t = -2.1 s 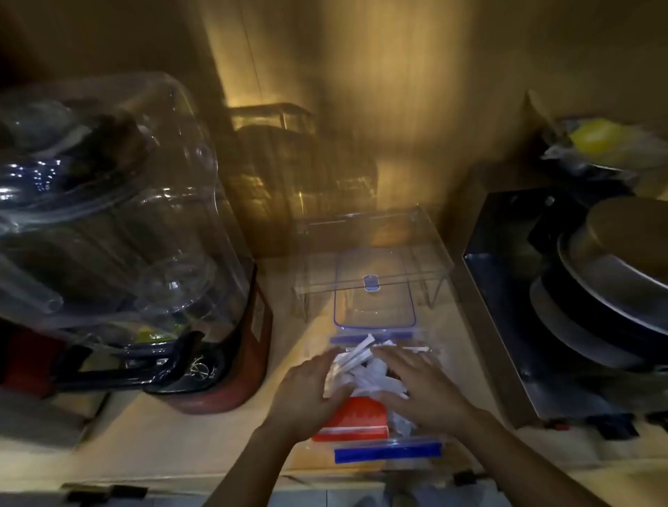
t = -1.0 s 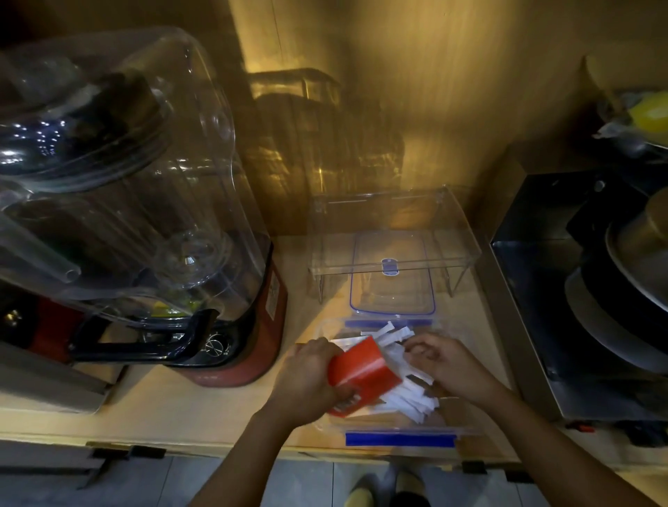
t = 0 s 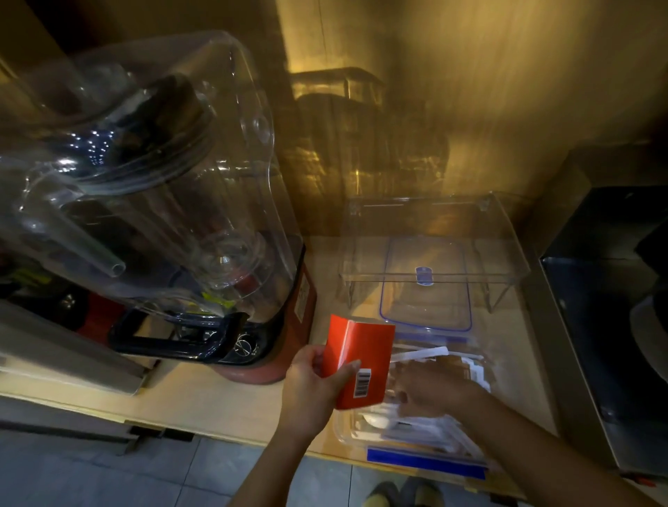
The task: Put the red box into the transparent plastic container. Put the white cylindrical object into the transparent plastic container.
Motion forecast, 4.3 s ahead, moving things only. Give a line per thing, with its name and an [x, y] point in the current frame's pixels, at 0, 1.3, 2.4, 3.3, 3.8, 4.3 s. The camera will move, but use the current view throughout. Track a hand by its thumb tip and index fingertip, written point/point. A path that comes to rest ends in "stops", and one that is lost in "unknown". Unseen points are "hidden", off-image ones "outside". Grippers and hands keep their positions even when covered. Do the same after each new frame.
red box: [358, 362] [390, 366] [404, 366] stops
bunch of white stick packets: [428, 413] [425, 423] [425, 423] [425, 423] [425, 423] [429, 429]
left hand: [357, 364]/[334, 347] [385, 376]/[379, 344] [393, 364]/[397, 333] [382, 371]/[359, 333] [384, 386]/[372, 348] [399, 381]/[378, 340]
right hand: [396, 400]/[394, 388] [414, 392]/[404, 337] [410, 385]/[417, 346] [416, 389]/[416, 348] [419, 401]/[423, 343] [437, 419]/[430, 427]

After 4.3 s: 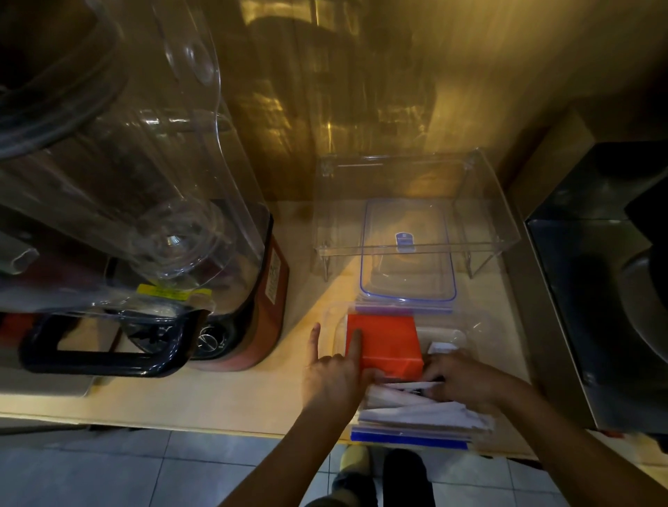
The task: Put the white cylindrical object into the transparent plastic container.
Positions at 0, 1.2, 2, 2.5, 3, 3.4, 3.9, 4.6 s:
red box: [384, 345] [376, 342] [376, 342] [366, 345] stops
bunch of white stick packets: [417, 408] [410, 397] [420, 401] [413, 401] [413, 401] [428, 400] [433, 399] [420, 399]
left hand: [385, 361]/[360, 317] [348, 347]/[352, 306] [344, 362]/[349, 326] [356, 384]/[361, 350] [363, 376]/[363, 353] [387, 379]/[390, 362] [397, 392]/[402, 379] [373, 367]/[379, 370]
right hand: [422, 393]/[416, 402] [399, 368]/[409, 373] [405, 360]/[415, 360] [390, 364]/[388, 352] [435, 371]/[428, 367] [443, 363]/[443, 369] [429, 359]/[425, 365] [437, 360]/[437, 364]

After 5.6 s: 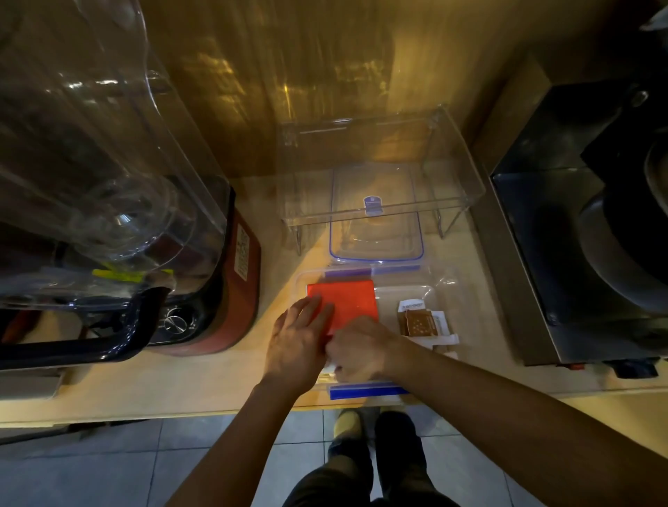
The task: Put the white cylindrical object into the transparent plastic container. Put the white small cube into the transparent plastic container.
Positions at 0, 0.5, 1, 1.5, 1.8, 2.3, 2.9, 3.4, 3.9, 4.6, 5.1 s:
white cylindrical jar: hidden [328, 369] [392, 308] [390, 302] [395, 300] stops
small white charger cube: hidden hidden hidden hidden hidden [391, 337] [403, 343] [408, 329] stops
bunch of white stick packets: [398, 356] [398, 356] [398, 356] [398, 356] [380, 359] [401, 364] [403, 367] [401, 365] [386, 364] stops
left hand: [326, 339]/[330, 300] [323, 336]/[335, 301] [331, 343]/[332, 313] [355, 346]/[362, 339] [356, 335]/[359, 339] [389, 348]/[387, 319] [378, 353]/[378, 349] [364, 357]/[362, 350] [354, 361]/[336, 350] [358, 363]/[349, 348] [348, 368]/[364, 343]
right hand: [331, 361]/[342, 359] [332, 367]/[327, 357] [396, 314]/[387, 302] [389, 306]/[393, 299] [396, 368]/[388, 340] [386, 346]/[383, 336] [397, 347]/[396, 328] [431, 353]/[423, 342] [416, 355]/[411, 350] [416, 352]/[410, 353] [414, 358]/[409, 359]

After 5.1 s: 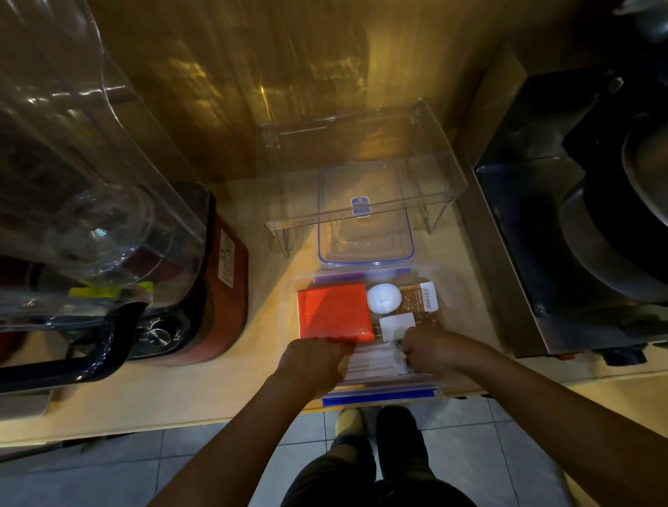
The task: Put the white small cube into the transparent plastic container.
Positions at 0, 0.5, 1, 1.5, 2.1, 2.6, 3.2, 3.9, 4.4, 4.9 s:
small white charger cube: [397, 327] [397, 327] [396, 322] [380, 299] [364, 289] [362, 290] [390, 320] [398, 325] stops
brown snack packet: [417, 298] [417, 298] [417, 298] [415, 323] [411, 351] [420, 352] stops
left hand: [340, 370]/[355, 343] [368, 339]/[370, 323] [400, 328]/[395, 298] [391, 311]/[376, 296] [378, 295]/[361, 277] [373, 292]/[355, 285] [391, 333]/[386, 296] [399, 338]/[391, 302] [389, 334]/[389, 305] [383, 327]/[378, 312]
right hand: [406, 356]/[400, 357] [410, 346]/[396, 298] [395, 329]/[390, 303] [391, 323]/[388, 299] [378, 319]/[391, 306] [385, 308]/[375, 286] [392, 319]/[393, 319] [398, 314]/[400, 303] [392, 317]/[395, 305] [406, 320]/[402, 306]

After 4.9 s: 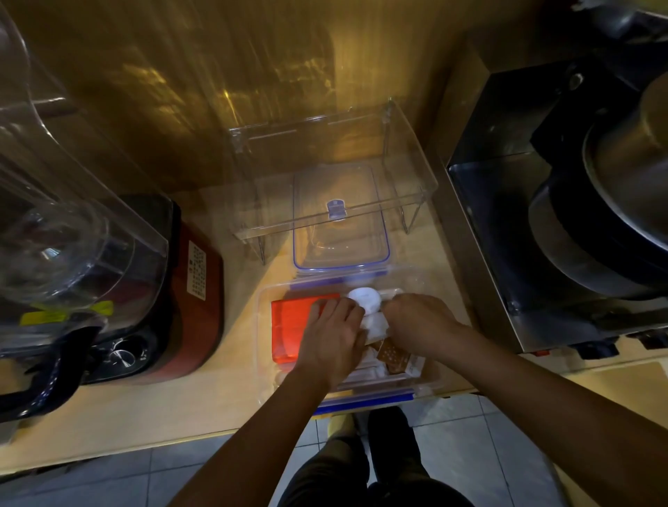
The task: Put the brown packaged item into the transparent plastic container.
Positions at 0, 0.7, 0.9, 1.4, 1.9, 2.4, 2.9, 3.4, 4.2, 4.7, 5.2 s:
brown snack packet: [399, 358] [393, 362] [390, 358] [380, 323] [346, 304] [348, 331] [343, 332] [347, 325] [343, 328] [339, 338] [350, 336]
brown snack packet: hidden hidden hidden [398, 342] [398, 342] [398, 342] [395, 356] [375, 310] hidden hidden hidden
brown snack packet: hidden hidden hidden [404, 366] [404, 366] [404, 366] [404, 366] [404, 366] [404, 366] [403, 369] [380, 336]
left hand: [361, 332]/[356, 318] [354, 319]/[356, 312] [358, 322]/[360, 312] [384, 334]/[376, 310] [352, 316]/[355, 306] [338, 311]/[341, 322] [336, 310]/[337, 322] [333, 303]/[341, 315] [326, 311]/[332, 314] [324, 319]/[330, 322] [341, 312]/[347, 314]
right hand: [384, 324]/[380, 310] [387, 362]/[390, 349] [380, 355]/[385, 340] [386, 313]/[384, 310] [362, 300]/[366, 304] [367, 318]/[371, 308] [379, 332]/[385, 321] [382, 298]/[385, 303] [381, 325]/[378, 318] [389, 356]/[393, 345] [370, 316]/[363, 326]

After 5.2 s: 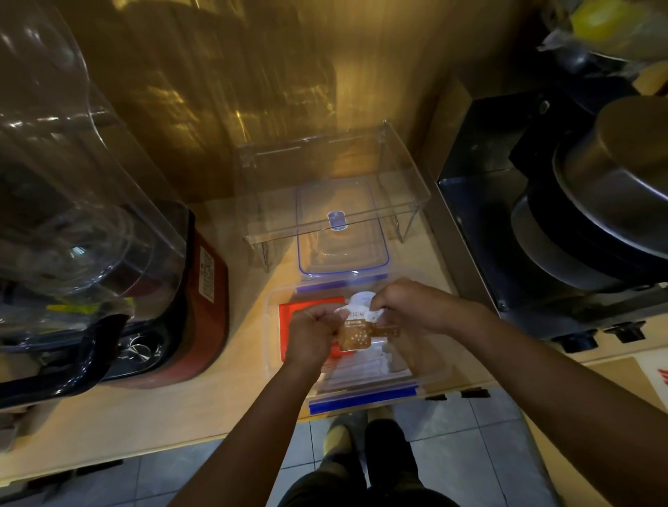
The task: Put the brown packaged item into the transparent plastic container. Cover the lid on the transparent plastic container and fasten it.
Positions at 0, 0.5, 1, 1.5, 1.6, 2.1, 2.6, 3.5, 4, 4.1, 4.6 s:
brown snack packet: [355, 331] [365, 334] [387, 338] [411, 359] [410, 359] [411, 358] [410, 359] [407, 365] [408, 355] stops
bunch of white stick packets: [357, 368] [357, 368] [357, 368] [357, 368] [357, 368] [357, 363] [374, 362] [366, 366] [340, 371] stops
left hand: [345, 311]/[351, 312] [345, 309]/[354, 312] [372, 315]/[371, 322] [380, 356]/[391, 354] [384, 353]/[387, 353] [369, 359]/[369, 362] [352, 360]/[351, 359] [368, 362]/[356, 362] [336, 293]/[336, 299] [315, 263]/[313, 266] [310, 246]/[296, 255]
right hand: [373, 314]/[366, 323] [359, 326]/[359, 318] [375, 320]/[380, 316] [392, 335]/[387, 332] [395, 337]/[389, 335] [401, 332]/[392, 332] [402, 335]/[394, 331] [384, 360]/[393, 339] [377, 285]/[379, 283] [383, 255]/[382, 254] [375, 239]/[378, 244]

